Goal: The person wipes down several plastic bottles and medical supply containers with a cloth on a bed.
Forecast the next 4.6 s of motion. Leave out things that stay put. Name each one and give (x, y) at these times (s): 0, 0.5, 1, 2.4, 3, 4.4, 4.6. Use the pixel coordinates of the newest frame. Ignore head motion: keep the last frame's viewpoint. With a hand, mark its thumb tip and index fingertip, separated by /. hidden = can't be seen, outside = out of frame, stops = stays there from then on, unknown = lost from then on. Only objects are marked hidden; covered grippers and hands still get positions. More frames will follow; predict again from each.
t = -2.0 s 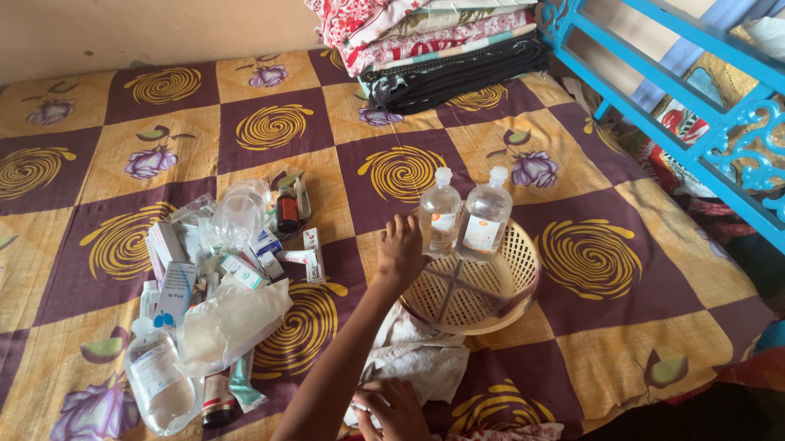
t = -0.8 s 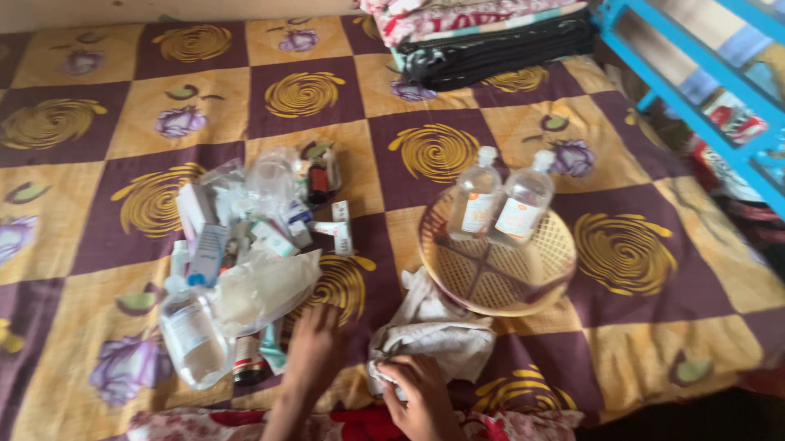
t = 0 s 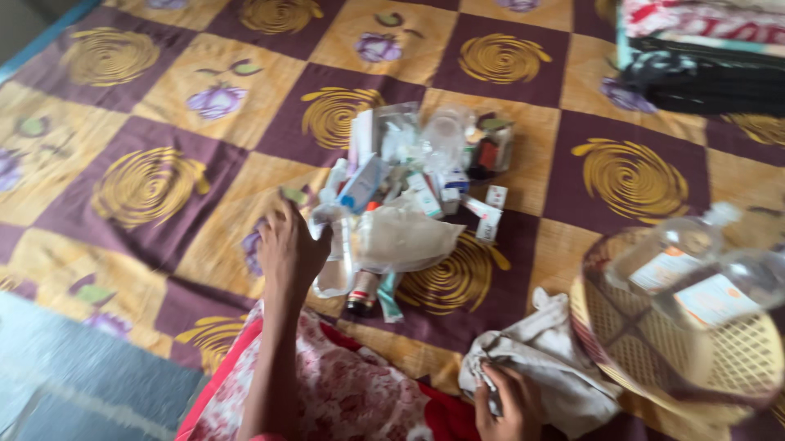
clear plastic saline bottle with white label: (330, 251) (302, 223) (483, 300) (494, 335) (495, 331) (489, 330) (485, 324)
off-white wiping cloth: (540, 364) (531, 363) (528, 354) (537, 367) (522, 365) (565, 369) (570, 375)
left hand: (329, 230)/(277, 191) (322, 244)/(277, 208) (480, 307)/(468, 261) (495, 345)/(494, 289) (501, 340)/(498, 291) (475, 284)/(501, 294) (470, 279)/(497, 286)
right hand: (482, 381)/(486, 365) (477, 374)/(482, 360) (548, 384)/(566, 376) (536, 312)/(545, 296) (544, 302)/(555, 286) (514, 317)/(509, 292) (504, 306)/(500, 278)

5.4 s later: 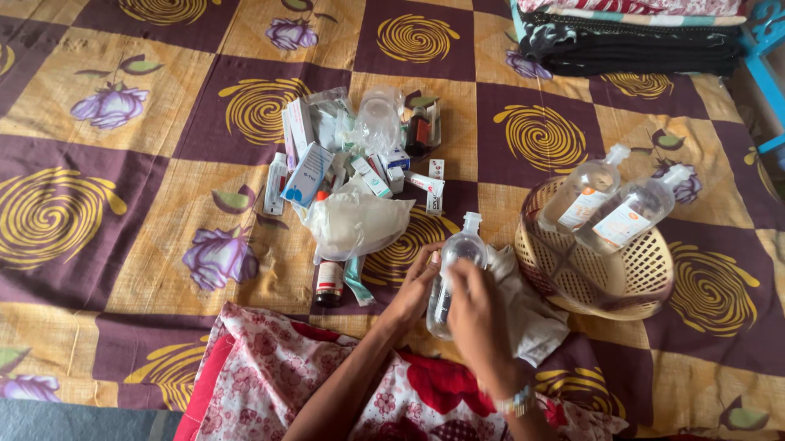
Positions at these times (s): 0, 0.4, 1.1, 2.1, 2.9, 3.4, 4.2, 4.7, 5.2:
clear plastic saline bottle with white label: (455, 279) (453, 282) (450, 296) (445, 287) (433, 280) (440, 292) (447, 313) (446, 309) (435, 301)
off-white wiping cloth: (525, 312) (529, 316) (536, 326) (532, 322) (525, 317) (542, 328) (552, 330) (549, 331) (531, 319)
left hand: (438, 256)/(451, 248) (433, 252)/(454, 249) (442, 256)/(463, 261) (424, 251)/(457, 260) (419, 251)/(447, 258) (429, 259)/(452, 260) (454, 305)/(462, 263) (440, 293)/(465, 268) (436, 278)/(457, 259)
right hand: (453, 290)/(449, 267) (456, 302)/(451, 278) (476, 287)/(470, 265) (465, 306)/(462, 290) (452, 323)/(451, 301) (482, 277)/(484, 256) (493, 290)/(485, 264) (501, 281)/(500, 259) (464, 304)/(459, 284)

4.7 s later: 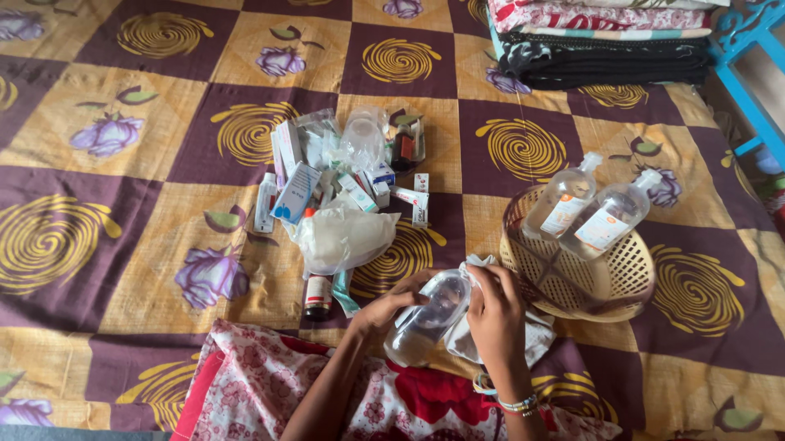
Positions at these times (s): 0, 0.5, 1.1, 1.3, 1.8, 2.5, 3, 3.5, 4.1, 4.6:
clear plastic saline bottle with white label: (427, 317) (417, 310) (419, 316) (415, 311) (419, 311) (417, 315) (419, 304) (414, 300) (405, 309) (398, 281)
off-white wiping cloth: (522, 331) (508, 321) (511, 328) (497, 320) (514, 331) (513, 335) (496, 323) (505, 327) (505, 329) (489, 322)
left hand: (419, 301)/(444, 276) (415, 287)/(437, 268) (418, 278)/(425, 276) (411, 274)/(423, 273) (421, 286)/(427, 275) (425, 294)/(420, 272) (422, 281)/(429, 272) (404, 276)/(416, 264) (395, 272)/(422, 271) (373, 249)/(409, 254)
right hand: (476, 286)/(472, 264) (445, 311)/(438, 292) (454, 287)/(446, 264) (415, 326)/(410, 310) (463, 288)/(457, 266) (463, 285)/(454, 266) (423, 356)/(414, 344) (439, 323)/(432, 300) (442, 281)/(435, 262) (409, 351)/(405, 331)

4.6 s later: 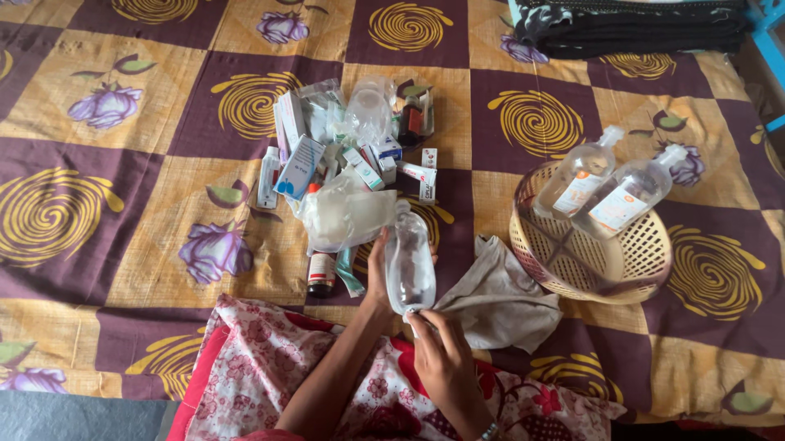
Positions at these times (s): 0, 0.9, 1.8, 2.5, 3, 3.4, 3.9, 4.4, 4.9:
clear plastic saline bottle with white label: (408, 260) (410, 257) (431, 297) (451, 305) (454, 306) (452, 296) (455, 299) (450, 297) (460, 298)
off-white wiping cloth: (503, 304) (504, 302) (505, 305) (492, 310) (489, 309) (486, 312) (494, 312) (475, 321) (493, 311)
left hand: (382, 227)/(420, 233) (378, 231)/(418, 234) (421, 270)/(448, 252) (450, 331)/(474, 280) (452, 332)/(474, 281) (450, 316)/(467, 265) (449, 322)/(471, 272) (448, 318)/(470, 269) (456, 320)/(478, 273)
right hand: (419, 331)/(415, 311) (430, 320)/(425, 304) (476, 294)/(479, 282) (499, 283)/(494, 272) (488, 280)/(482, 271) (501, 287)/(498, 274) (496, 264)/(491, 256) (483, 283)/(477, 264) (514, 284)/(528, 271)

